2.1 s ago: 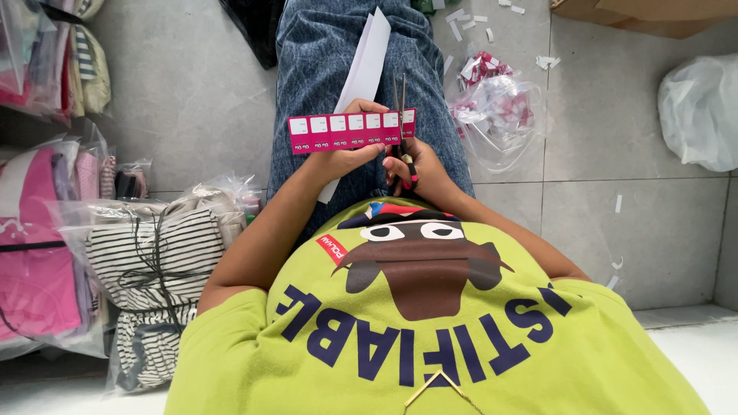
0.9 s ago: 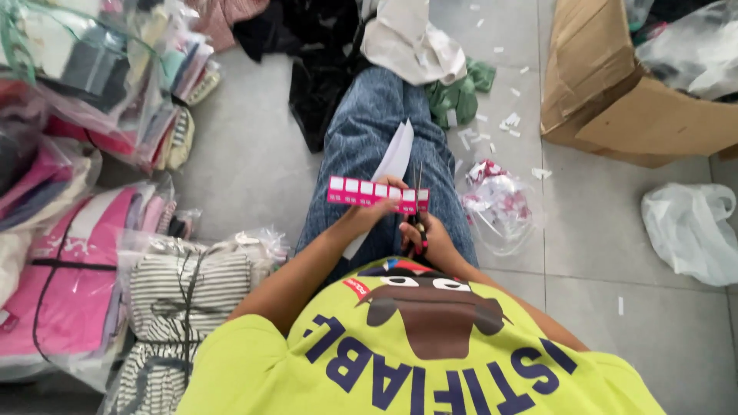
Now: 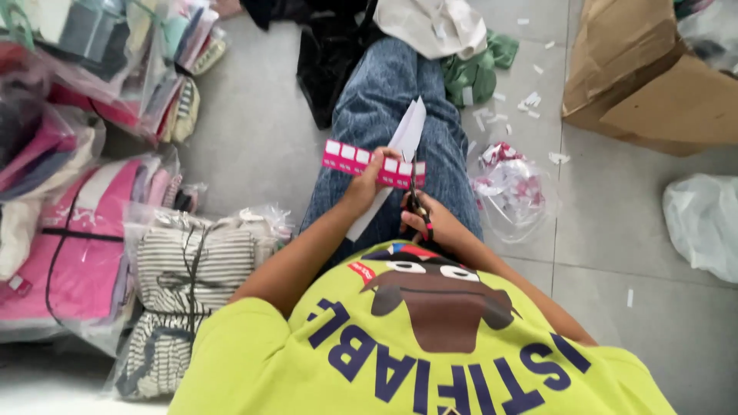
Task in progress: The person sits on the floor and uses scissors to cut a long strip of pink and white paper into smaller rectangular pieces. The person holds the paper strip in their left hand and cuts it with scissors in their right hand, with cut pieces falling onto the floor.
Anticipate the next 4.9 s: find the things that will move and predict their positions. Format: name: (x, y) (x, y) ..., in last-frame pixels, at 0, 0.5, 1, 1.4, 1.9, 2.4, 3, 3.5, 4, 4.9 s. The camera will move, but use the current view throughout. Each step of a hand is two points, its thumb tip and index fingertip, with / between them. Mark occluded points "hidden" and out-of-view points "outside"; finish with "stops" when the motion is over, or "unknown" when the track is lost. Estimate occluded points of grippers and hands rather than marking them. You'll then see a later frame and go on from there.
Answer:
scissors with black and pink handles: (414, 198) (433, 213) (428, 179) (434, 172) (450, 167) (449, 164) (456, 162) (455, 163) (452, 162) (443, 164)
pink and white label strip: (372, 165) (360, 162) (368, 165) (372, 165) (365, 159) (362, 158) (346, 152) (362, 153) (376, 159) (370, 156)
left hand: (378, 152)/(394, 153) (356, 143)/(382, 145) (378, 151)/(392, 151) (394, 164)/(397, 156) (377, 154)/(393, 155) (372, 151)/(387, 154) (355, 143)/(366, 144) (380, 158)/(387, 152) (392, 168)/(404, 168) (388, 160)/(403, 158)
right hand: (403, 214)/(403, 201) (426, 230)/(422, 218) (406, 188)/(418, 169) (412, 182)/(422, 167) (425, 179)/(436, 168) (422, 177)/(435, 166) (430, 174)/(442, 164) (431, 172)/(443, 162) (427, 172)/(439, 162) (420, 176)/(430, 164)

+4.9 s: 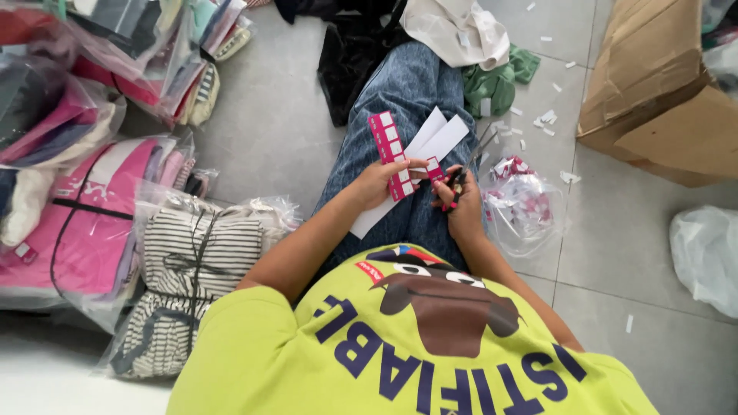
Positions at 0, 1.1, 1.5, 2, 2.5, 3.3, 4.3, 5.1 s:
scissors with black and pink handles: (462, 172) (467, 171) (464, 171) (468, 171) (472, 184) (542, 202) (616, 198) (581, 209)
small pink label piece: (434, 169) (433, 172) (434, 172) (436, 172) (440, 183) (531, 215) hidden hidden
clear plastic bag of pink labels: (521, 205) (521, 205) (521, 205) (521, 205) (521, 205) (521, 205) (532, 196) (523, 188)
left hand: (408, 162)/(424, 161) (406, 163)/(420, 163) (408, 162)/(422, 165) (406, 159)/(423, 162) (399, 152)/(411, 163) (397, 160)/(409, 161) (398, 166)/(410, 168) (396, 164)/(406, 168)
right hand: (439, 181)/(450, 170) (438, 182)/(452, 170) (436, 184)/(449, 171) (441, 182)/(454, 170) (446, 192)/(457, 179) (543, 230)/(545, 201) (586, 190)/(606, 189) (562, 197)/(590, 190)

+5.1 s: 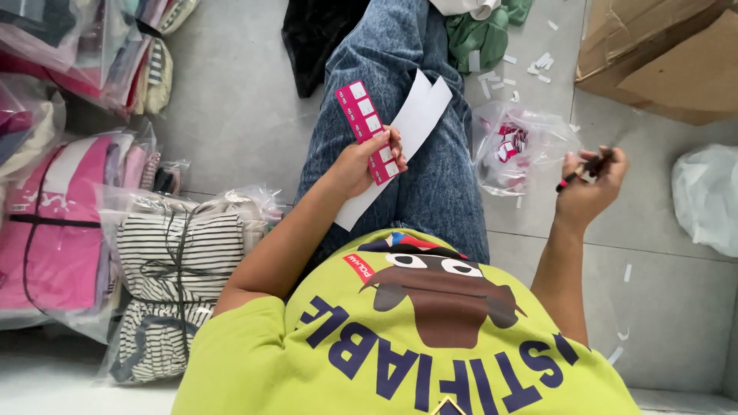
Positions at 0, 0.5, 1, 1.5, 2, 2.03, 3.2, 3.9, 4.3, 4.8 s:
scissors with black and pink handles: (590, 169) (446, 176) (425, 169) (406, 178) (430, 160) (432, 160) (445, 149) (450, 149) (429, 174) (421, 177)
pink and white label strip: (368, 131) (372, 135) (389, 149) (384, 150) (379, 137) (377, 136) (384, 147) (387, 148) (369, 145) (370, 117)
left hand: (386, 134)/(397, 138) (377, 127)/(392, 140) (400, 150)/(424, 165) (395, 146)/(413, 177) (390, 131)/(415, 126) (392, 134)/(416, 128) (416, 158)/(413, 142) (417, 177)/(416, 138) (401, 159)/(386, 120) (398, 128)/(386, 94)
right hand: (570, 157)/(602, 149) (422, 202)/(430, 150) (408, 191)/(418, 186) (396, 212)/(399, 187) (415, 180)/(419, 152) (415, 179)/(421, 152) (422, 172)/(428, 150) (434, 168)/(436, 149) (417, 203)/(416, 158) (417, 207)/(408, 169)

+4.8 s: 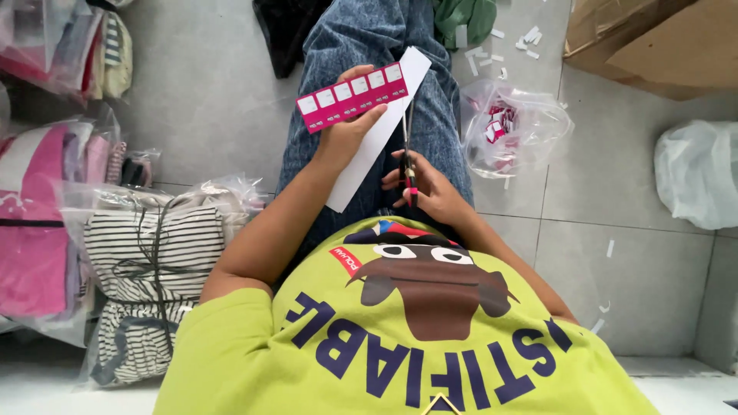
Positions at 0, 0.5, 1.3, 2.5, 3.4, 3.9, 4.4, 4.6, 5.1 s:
pink and white label strip: (352, 98) (360, 100) (370, 117) (375, 125) (378, 126) stops
left hand: (383, 109)/(368, 72) (392, 113)/(378, 71) (403, 135)/(392, 92) (403, 143)/(397, 103) (404, 143)/(400, 106) stops
right hand: (404, 193)/(394, 153) (411, 185)/(399, 160) (413, 182)/(401, 157) (414, 178)/(399, 157) (420, 182)/(401, 155) (420, 183)/(402, 155) stops

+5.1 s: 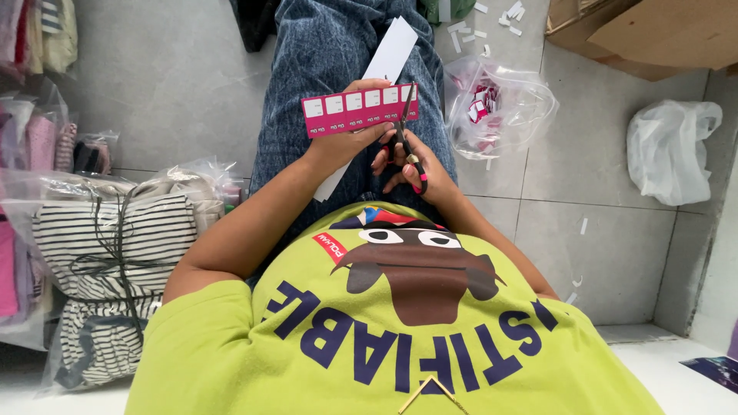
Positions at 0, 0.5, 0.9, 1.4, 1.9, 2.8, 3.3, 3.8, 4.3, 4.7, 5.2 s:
left hand: (393, 125)/(385, 83) (392, 125)/(383, 84) (395, 125)/(384, 84) (391, 126)/(385, 87) (392, 128)/(388, 92) stops
right hand: (408, 168)/(386, 137) (409, 168)/(386, 140) (405, 169)/(386, 142) (395, 170)/(385, 143) (394, 173)/(386, 142) (388, 172)/(383, 142) stops

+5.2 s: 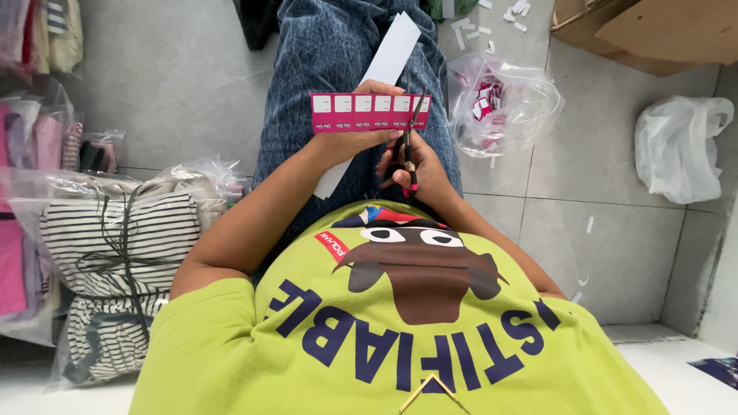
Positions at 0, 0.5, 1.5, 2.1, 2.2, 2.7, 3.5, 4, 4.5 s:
right hand: (393, 175)/(392, 142) (389, 174)/(390, 141) (387, 168)/(391, 138) (386, 165)/(391, 137) stops

